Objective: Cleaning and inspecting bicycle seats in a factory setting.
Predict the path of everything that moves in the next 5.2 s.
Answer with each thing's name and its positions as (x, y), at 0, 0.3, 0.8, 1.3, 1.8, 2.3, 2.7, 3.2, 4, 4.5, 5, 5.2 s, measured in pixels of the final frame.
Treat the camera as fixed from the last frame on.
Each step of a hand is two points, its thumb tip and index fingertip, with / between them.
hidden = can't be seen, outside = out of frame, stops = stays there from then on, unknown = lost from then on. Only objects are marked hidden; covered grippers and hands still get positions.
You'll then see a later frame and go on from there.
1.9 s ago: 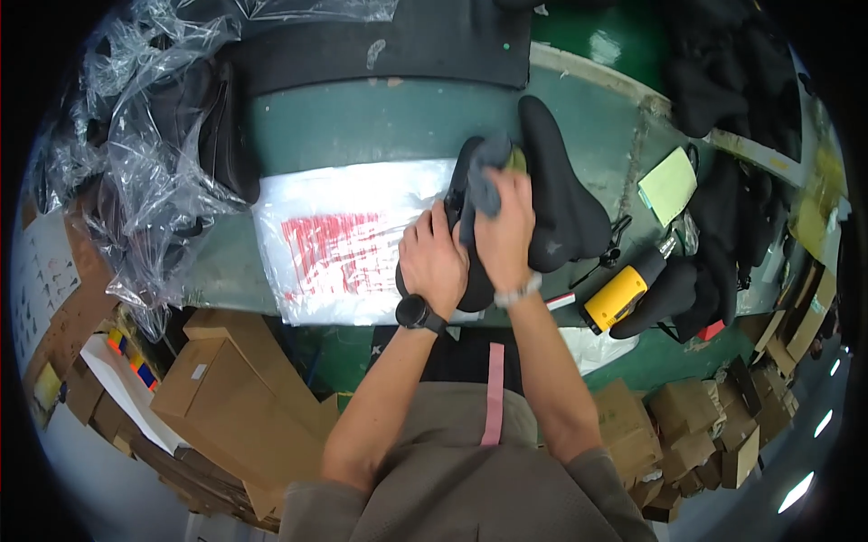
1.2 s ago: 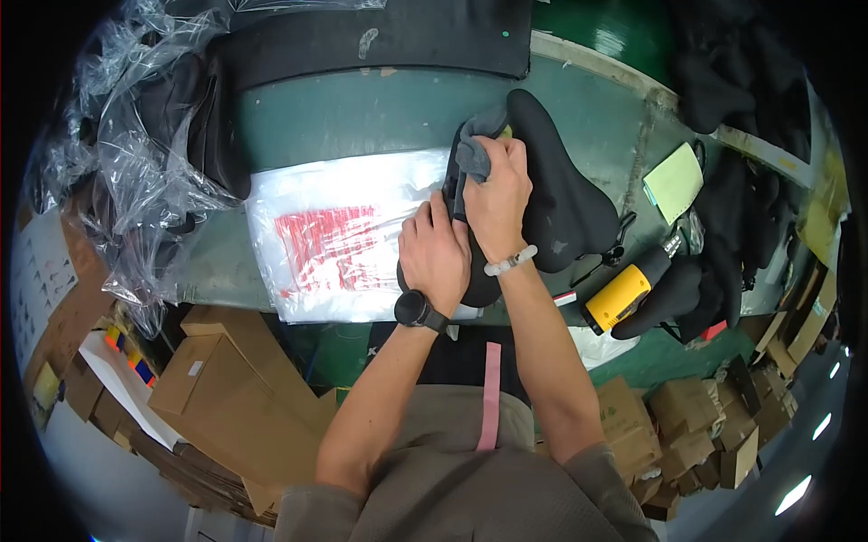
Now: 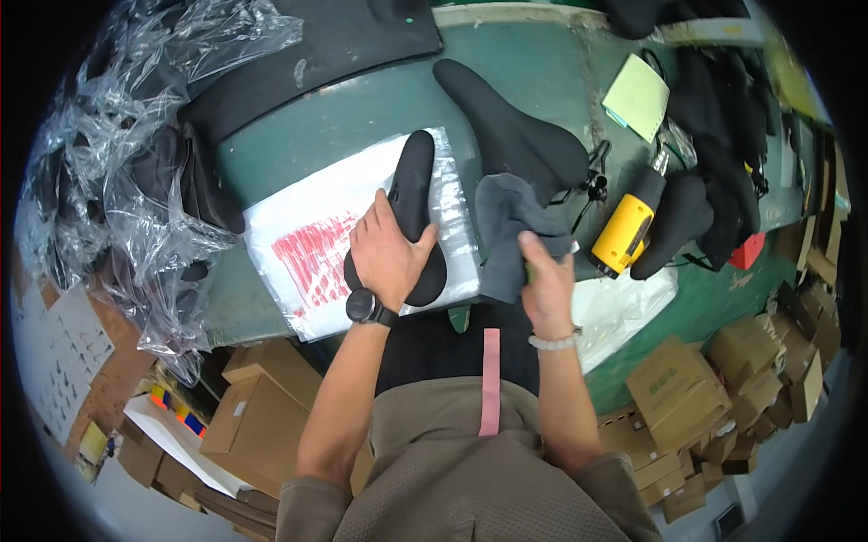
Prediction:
black bicycle seat: (407, 228) (398, 227) (396, 216) (404, 213) (399, 217) (404, 213) (410, 212) (413, 208) (415, 202) (395, 204) (406, 203) (420, 197)
gray and green cleaning cloth: (515, 230) (424, 181) (420, 137) (440, 118) (420, 178) (418, 139) (427, 128) (431, 120) (436, 109) (409, 169) (421, 184) (428, 105)
left hand: (423, 225)/(377, 193) (415, 226)/(377, 192) (412, 211)/(372, 181) (429, 207)/(377, 180) (388, 196)/(376, 188) (389, 196)/(377, 191) (396, 195)/(382, 193) (395, 190)/(381, 183) (395, 189)/(382, 186) (388, 189)/(376, 188) (395, 185)/(385, 185) (399, 178)/(390, 181)
right hand: (519, 234)/(521, 214) (412, 203)/(416, 177) (405, 173)/(400, 142) (428, 109)/(439, 91) (411, 206)/(407, 177) (411, 175)/(408, 143) (413, 153)/(410, 124) (414, 151)/(417, 124) (415, 141)/(420, 115) (409, 194)/(407, 165) (409, 196)/(412, 171) (413, 133)/(416, 108)

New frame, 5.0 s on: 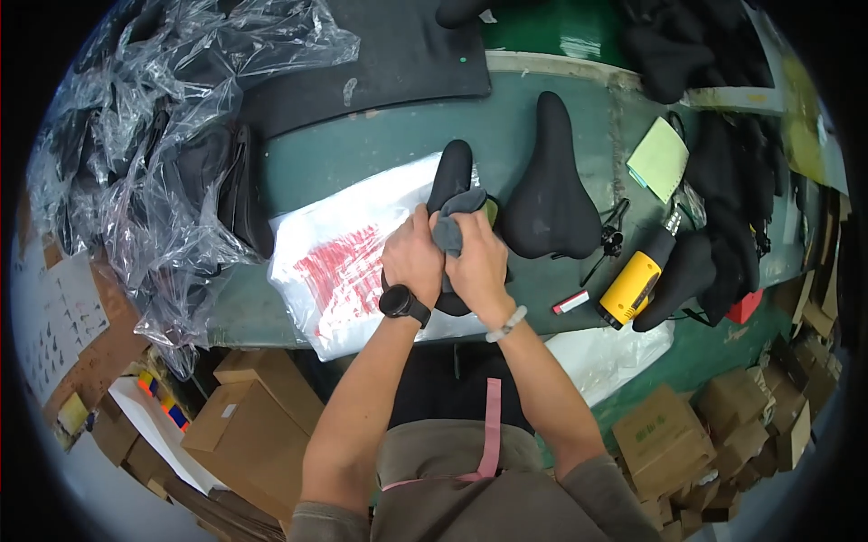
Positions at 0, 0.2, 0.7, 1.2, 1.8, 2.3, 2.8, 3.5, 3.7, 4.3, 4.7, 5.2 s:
black bicycle seat: (439, 236) (454, 231) (453, 230) (437, 224) (441, 221) (450, 222) (462, 225) (464, 226) (456, 224) (458, 220) (461, 221) (459, 212)
gray and green cleaning cloth: (458, 220) (475, 144) (478, 145) (455, 189) (458, 179) (553, 213) (489, 137) (482, 151) (469, 175) (474, 208) (477, 203) (482, 171)
left hand: (432, 216)/(421, 215) (437, 210)/(426, 211) (436, 211)/(425, 211) (432, 211)/(420, 206) (436, 207)/(422, 200) (431, 203)/(419, 196) (445, 210)/(435, 203) (446, 215)/(433, 208) (454, 211)/(441, 204) (451, 205)/(440, 199) stops
right hand: (445, 229)/(452, 206) (457, 169)/(464, 146) (458, 175)/(464, 153) (449, 198)/(455, 181) (445, 200)/(454, 177) (575, 195)/(565, 175) (465, 165)/(472, 138) (461, 188)/(470, 162) (462, 192)/(470, 164) (469, 215)/(473, 191) (463, 200)/(473, 176) (467, 173)/(480, 155)

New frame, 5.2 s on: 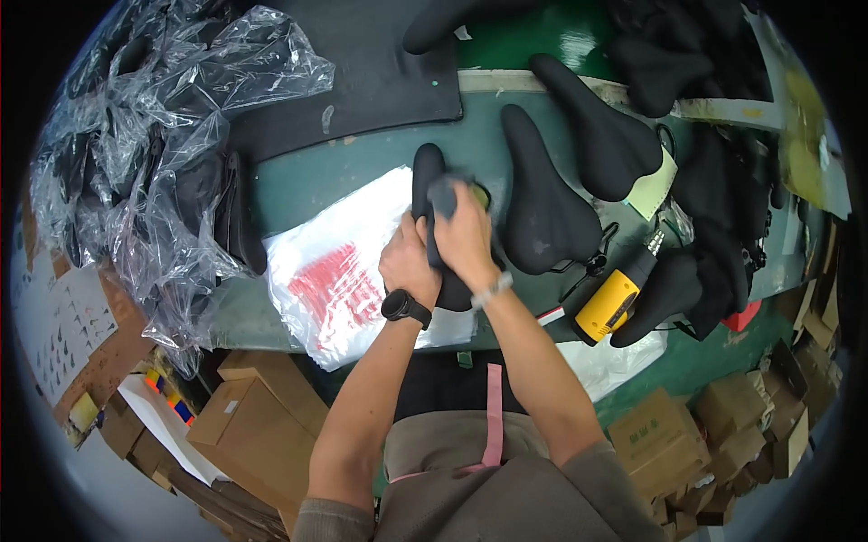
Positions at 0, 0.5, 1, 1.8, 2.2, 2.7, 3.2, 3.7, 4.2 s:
black bicycle seat: (433, 234) (445, 230) (444, 236) (442, 253) (443, 253) (443, 252) (444, 252) (444, 253) (439, 244)
gray and green cleaning cloth: (454, 195) (461, 159) (472, 173) (467, 279) (466, 280) (464, 279) (463, 281) (465, 278) (475, 190)
left hand: (425, 222)/(416, 219) (427, 217)/(416, 215) (427, 220)/(412, 214) (486, 211)/(451, 182) (478, 215)/(454, 187) (479, 215)/(457, 188) (481, 216)/(460, 188) (467, 216)/(459, 186) (430, 226)/(417, 214)
right hand: (439, 198)/(453, 179) (441, 173)/(454, 156) (463, 170)/(472, 159) (449, 298)/(466, 274) (447, 299)/(464, 275) (446, 298)/(462, 276) (444, 299)/(461, 276) (446, 296)/(463, 273) (455, 212)/(470, 188)

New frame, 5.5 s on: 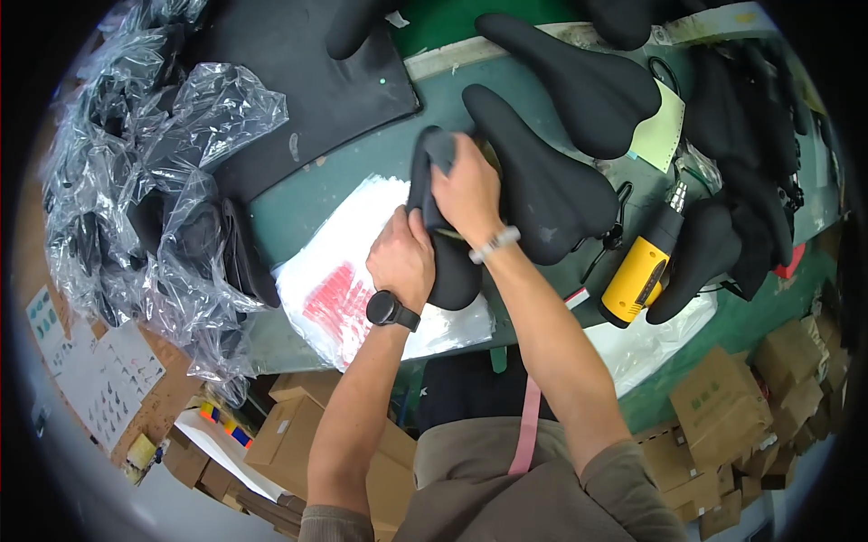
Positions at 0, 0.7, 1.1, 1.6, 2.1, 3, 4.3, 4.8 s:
black bicycle seat: (435, 230) (422, 225) (415, 218) (414, 223) (421, 216) (421, 215) (417, 259) (365, 184)
gray and green cleaning cloth: (443, 160) (438, 169) (431, 189) (439, 227) (525, 201) (433, 141) (465, 234) (605, 328)
left hand: (409, 218)/(400, 223) (403, 211)/(393, 210) (401, 209)/(392, 202) (405, 210)/(395, 208) (399, 191)/(391, 195) (400, 195)/(393, 194) (381, 234)/(386, 209) (312, 164)/(337, 169)
right hand: (429, 183)/(441, 158) (415, 176)/(431, 155) (407, 201)/(424, 181) (427, 237)/(434, 207) (534, 177)/(529, 160) (416, 159)/(415, 129) (456, 259)/(443, 214) (591, 335)/(594, 304)

